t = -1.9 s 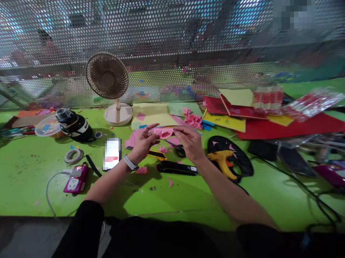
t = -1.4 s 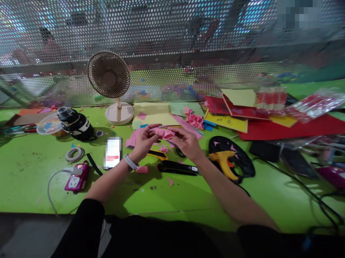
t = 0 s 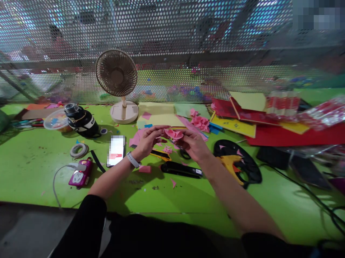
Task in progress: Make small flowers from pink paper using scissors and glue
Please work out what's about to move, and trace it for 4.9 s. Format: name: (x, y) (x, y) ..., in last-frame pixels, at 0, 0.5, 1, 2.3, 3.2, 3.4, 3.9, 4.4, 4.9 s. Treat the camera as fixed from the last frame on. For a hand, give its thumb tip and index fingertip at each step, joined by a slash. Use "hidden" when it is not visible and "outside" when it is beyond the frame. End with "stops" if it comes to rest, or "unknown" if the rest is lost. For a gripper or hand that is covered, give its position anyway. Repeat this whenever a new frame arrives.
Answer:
left hand: (163, 131)/(167, 128) (162, 132)/(167, 128) (165, 135)/(169, 129) (165, 139)/(169, 136) (166, 149)/(170, 133) (167, 144)/(173, 131) (165, 139)/(170, 140) (163, 138)/(166, 139) (160, 138)/(159, 143)
right hand: (176, 136)/(176, 132) (176, 136)/(176, 132) (177, 136)/(175, 132) (175, 139)/(169, 137) (168, 152)/(159, 137) (171, 145)/(161, 136) (169, 139)/(165, 137) (171, 137)/(169, 136) (178, 134)/(174, 134)

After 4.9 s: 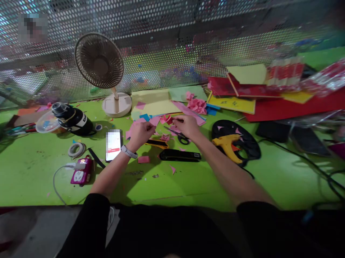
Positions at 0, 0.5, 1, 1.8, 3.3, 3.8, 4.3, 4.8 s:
black-handled scissors: (181, 138) (181, 138) (181, 138) (181, 138) (176, 132) (174, 136) (173, 141) (172, 145)
small pink paper rectangle: (143, 159) (143, 159) (143, 159) (146, 151) (163, 141) (164, 140) (151, 130) (150, 128)
left hand: (155, 128)/(154, 133) (152, 130)/(152, 132) (144, 138)/(144, 136) (150, 153)/(149, 152) (162, 137)/(159, 134) (168, 146)/(161, 144) (154, 130)/(148, 133) (154, 131)/(149, 134)
right hand: (173, 121)/(169, 121) (177, 121)/(173, 118) (177, 122)/(175, 121) (182, 132)/(182, 132) (167, 144)/(175, 119) (168, 143)/(174, 120) (168, 150)/(166, 142) (166, 154)/(165, 142)

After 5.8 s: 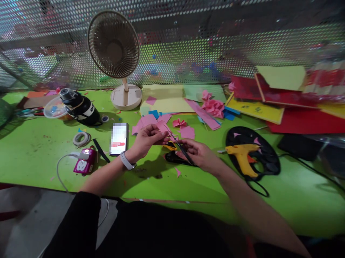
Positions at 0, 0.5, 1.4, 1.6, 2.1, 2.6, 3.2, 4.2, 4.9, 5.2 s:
black-handled scissors: (181, 148) (180, 147) (179, 147) (178, 146) (178, 148) (178, 148) (178, 148) (178, 148) (200, 136) (201, 130)
small pink paper rectangle: (164, 130) (164, 131) (164, 132) (165, 133) (165, 134) (166, 135) (165, 135) (165, 136) (161, 140) (163, 141)
left hand: (168, 134)/(160, 133) (168, 133)/(159, 135) (164, 128)/(160, 133) (164, 128)/(160, 134) (165, 130)/(160, 135) (166, 132)/(161, 137) (163, 132)/(167, 126) (163, 132)/(167, 127) (167, 135)/(166, 132) (167, 137)/(165, 133)
right hand: (175, 156)/(172, 144) (175, 156)/(173, 146) (174, 157)/(171, 145) (174, 156)/(170, 144) (174, 156)/(170, 146) (174, 157)/(170, 146) (173, 158)/(171, 150) (174, 158)/(170, 151) (191, 136)/(192, 131) (198, 136)/(204, 133)

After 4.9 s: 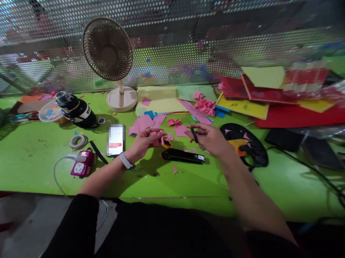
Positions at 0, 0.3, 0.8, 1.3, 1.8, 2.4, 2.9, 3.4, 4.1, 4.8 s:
small pink paper rectangle: (157, 139) (158, 140) (154, 141) (150, 148) (150, 148) (150, 148) hidden hidden hidden hidden
thin pink paper sliver: hidden hidden hidden (162, 137) (164, 134) (164, 135) (164, 134) (165, 137) (165, 143) (167, 143)
left hand: (162, 134)/(161, 131) (163, 135)/(161, 132) (161, 135)/(159, 133) (161, 133)/(160, 130) (163, 134)/(160, 125) (163, 136)/(161, 134) (163, 137)/(160, 133) (163, 141)/(161, 142) (166, 139)/(162, 142) (167, 142)/(163, 145)
right hand: (185, 134)/(186, 130) (192, 134)/(198, 131) (194, 134)/(195, 133) (162, 145)/(161, 144) (167, 138)/(166, 140) (168, 138)/(167, 140) (171, 137)/(171, 139) (172, 138)/(171, 139) (200, 121)/(199, 121) unknown

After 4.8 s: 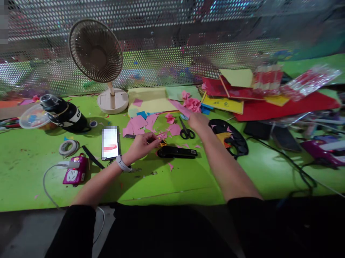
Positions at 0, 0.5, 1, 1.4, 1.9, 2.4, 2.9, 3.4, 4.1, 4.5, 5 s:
thin pink paper sliver: (162, 141) (164, 141) (163, 142) (164, 142) (164, 142) (164, 142) (164, 142) (157, 128) (153, 132) (157, 131) (160, 130)
left hand: (163, 141)/(158, 144) (163, 142)/(159, 146) (164, 143)/(160, 146) (164, 144)/(160, 147) (164, 144)/(160, 147) (164, 144)/(160, 147) (164, 143)/(160, 146) (157, 132)/(155, 135) (152, 129)/(151, 131) (155, 131)/(154, 133) (158, 135)/(160, 134)

